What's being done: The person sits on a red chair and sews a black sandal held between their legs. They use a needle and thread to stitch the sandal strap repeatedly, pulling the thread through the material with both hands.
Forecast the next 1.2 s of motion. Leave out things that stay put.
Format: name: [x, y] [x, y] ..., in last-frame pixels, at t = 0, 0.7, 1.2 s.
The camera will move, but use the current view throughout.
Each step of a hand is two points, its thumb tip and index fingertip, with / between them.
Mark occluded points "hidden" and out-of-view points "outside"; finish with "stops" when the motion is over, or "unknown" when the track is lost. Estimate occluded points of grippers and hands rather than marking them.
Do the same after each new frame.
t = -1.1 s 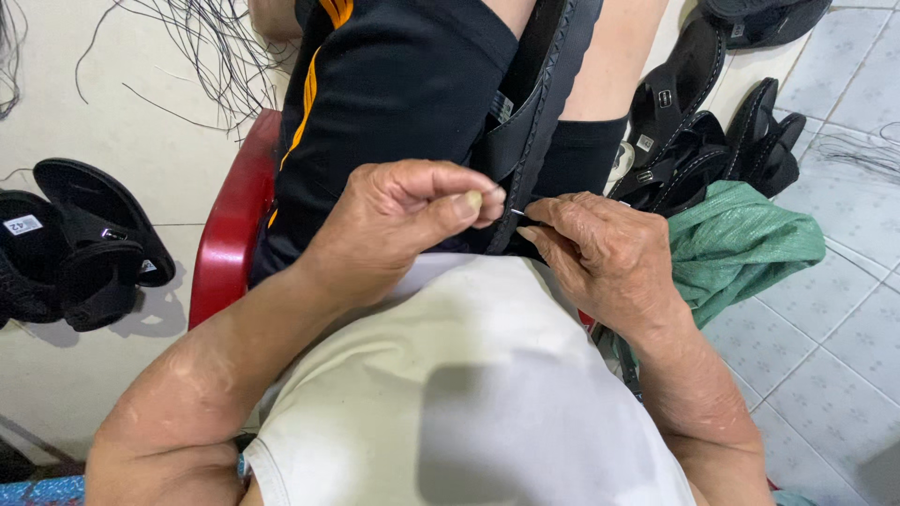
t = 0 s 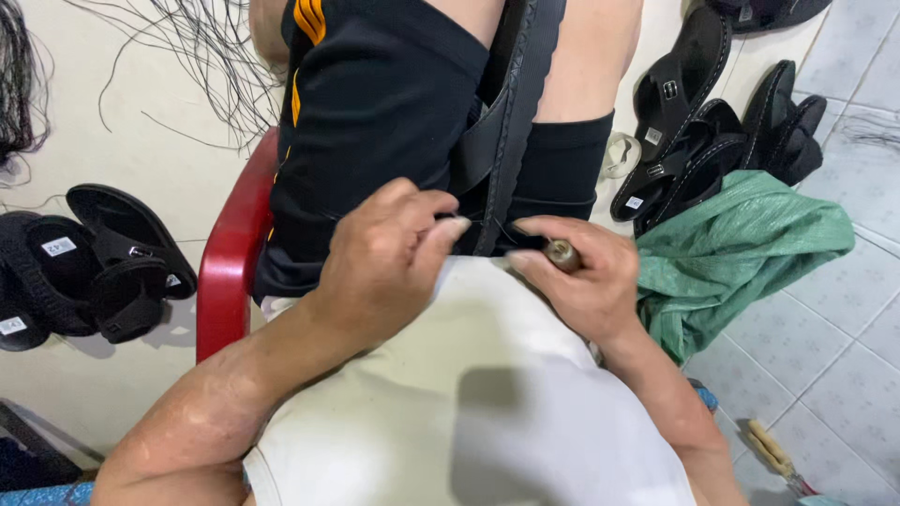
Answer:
wooden-handled sewing awl: [558, 252] [565, 231] [809, 110]
thin black thread: [498, 226] [461, 229] hidden
left hand: [457, 219]/[456, 202] [470, 237]/[470, 256] [368, 186]/[346, 237]
right hand: [512, 252]/[526, 226] [502, 247]/[489, 227] [759, 98]/[771, 93]

